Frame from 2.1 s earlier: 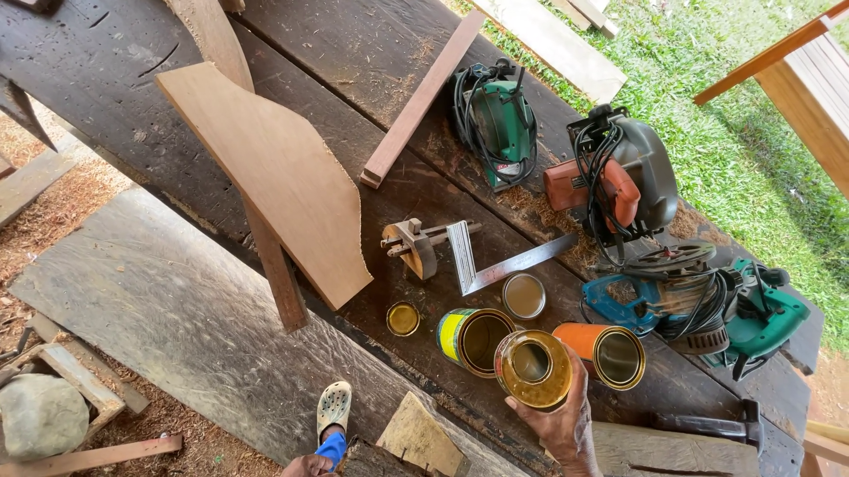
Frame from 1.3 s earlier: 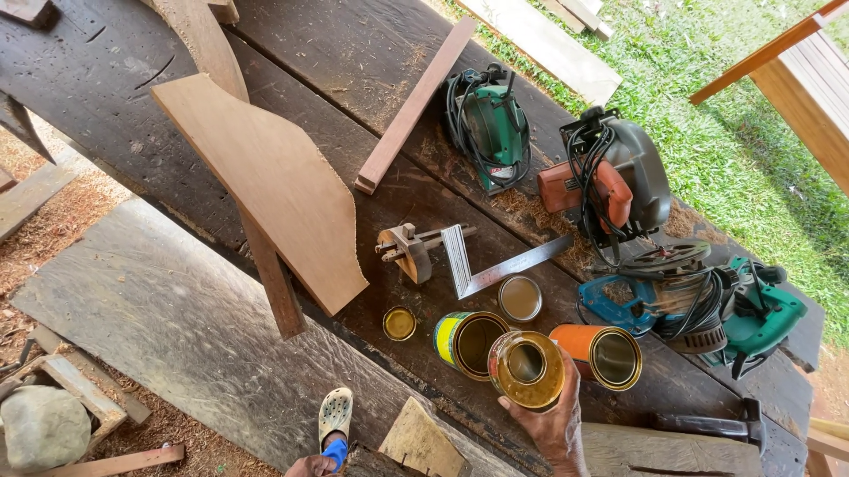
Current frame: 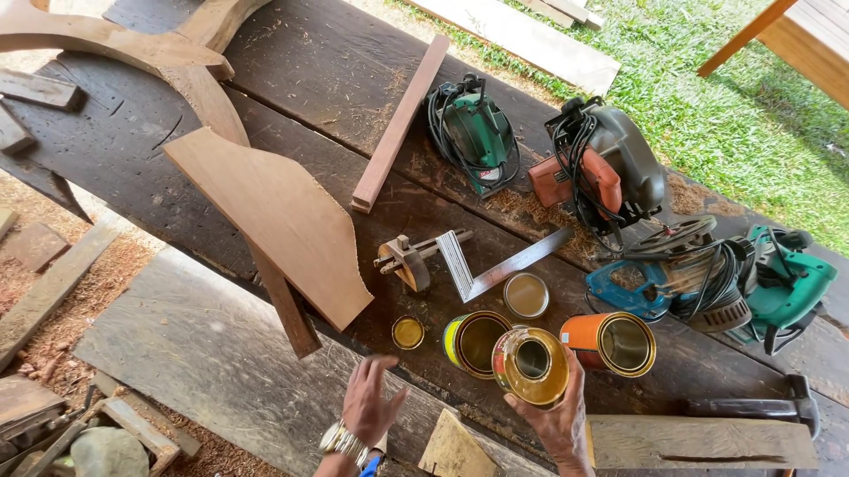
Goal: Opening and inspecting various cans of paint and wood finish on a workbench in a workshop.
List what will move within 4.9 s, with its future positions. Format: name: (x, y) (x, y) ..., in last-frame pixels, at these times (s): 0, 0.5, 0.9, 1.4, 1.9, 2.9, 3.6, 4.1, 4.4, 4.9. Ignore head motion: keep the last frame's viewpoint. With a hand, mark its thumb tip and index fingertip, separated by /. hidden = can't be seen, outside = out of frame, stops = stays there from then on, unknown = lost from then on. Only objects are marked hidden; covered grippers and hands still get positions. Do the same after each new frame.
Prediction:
gold-topped can with a narrow opening: (529, 364) (544, 385) (534, 387) (528, 384) (528, 385) (538, 387) (525, 385) (507, 386) stops
small gold lid: (407, 333) (407, 320) (424, 397) (499, 410) (528, 383) (528, 380) (522, 379) (505, 382) stops
left hand: (408, 389)/(393, 359) (416, 340)/(413, 296) (428, 412)/(415, 373) (503, 436)/(503, 389) (526, 406)/(534, 364) (523, 402)/(530, 362) (497, 397)/(457, 367) (498, 388)/(467, 373) stops
right hand: (509, 397)/(564, 347) (522, 412)/(581, 372) (504, 408)/(563, 379) (499, 396)/(562, 380) (498, 395)/(557, 378) (502, 398)/(566, 382) (530, 408)/(566, 388) (519, 387)/(534, 377) stops

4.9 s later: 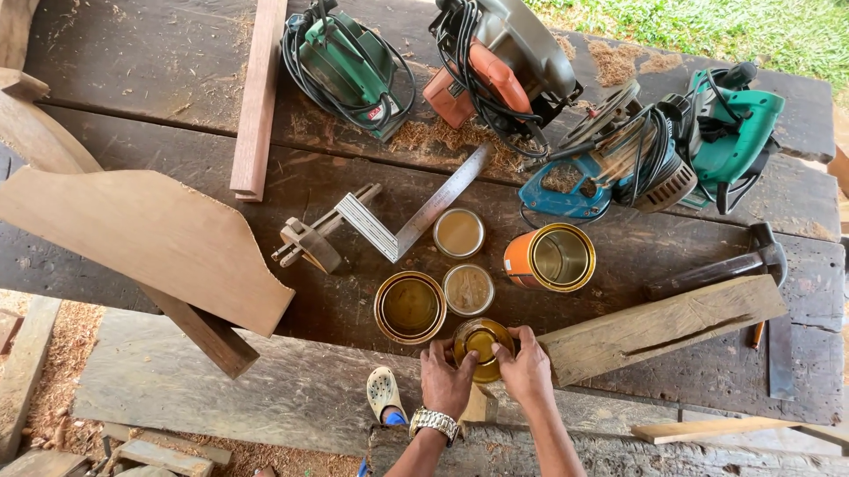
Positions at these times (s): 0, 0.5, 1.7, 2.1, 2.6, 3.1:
right hand: (497, 344)/(512, 334) (490, 334)/(504, 326) (481, 336)/(501, 332) (490, 342)/(500, 323) (489, 344)/(499, 329) (492, 333)/(504, 323)

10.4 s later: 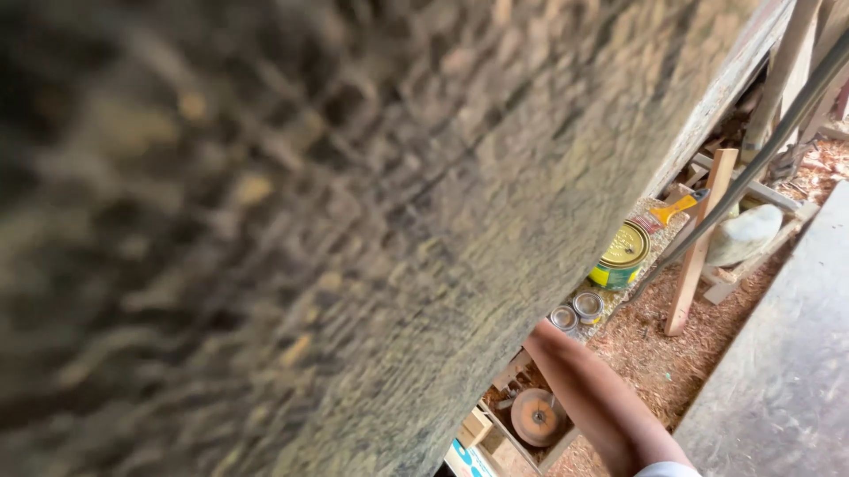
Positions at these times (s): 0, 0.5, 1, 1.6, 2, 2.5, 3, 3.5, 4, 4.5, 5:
yellow-handled screwdriver: hidden (487, 305) outside outside outside outside outside outside outside outside outside
right hand: (483, 275)/(478, 256) (513, 322)/(516, 299) outside outside outside outside outside outside outside outside outside

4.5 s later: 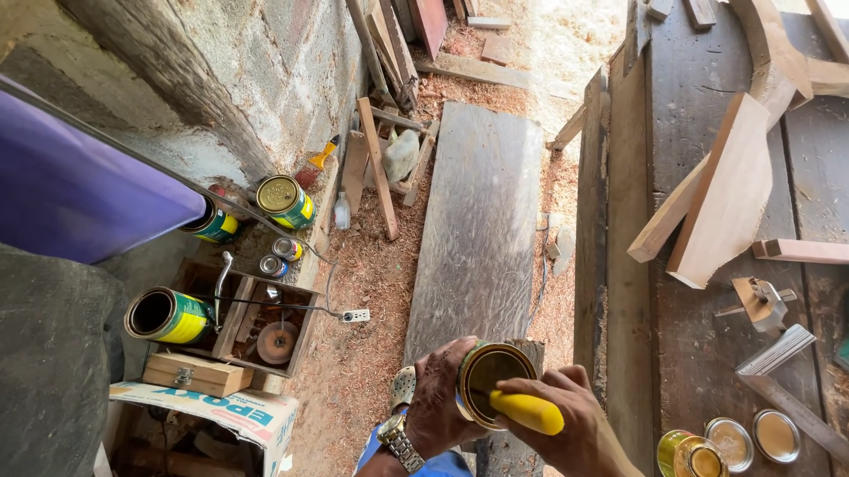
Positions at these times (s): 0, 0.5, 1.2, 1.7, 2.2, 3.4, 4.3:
yellow-handled screwdriver: (520, 409) (522, 391) (511, 409) (515, 389) (526, 379) (537, 405) (507, 407)
right hand: (498, 425)/(500, 389) (498, 404)/(502, 372) (497, 423)/(495, 390) (500, 411)/(495, 377) (506, 404)/(506, 372) (535, 405)/(516, 378) (486, 427)/(481, 393)

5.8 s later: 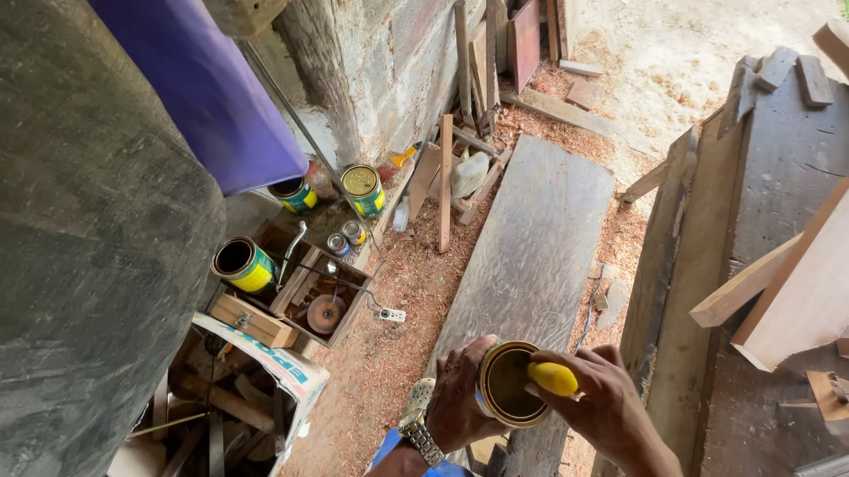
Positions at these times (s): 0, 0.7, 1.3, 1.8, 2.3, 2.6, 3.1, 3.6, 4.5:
yellow-handled screwdriver: (549, 378) (532, 390) (535, 393) (529, 380) (551, 367) (551, 368) (548, 368) (534, 380) (547, 373)

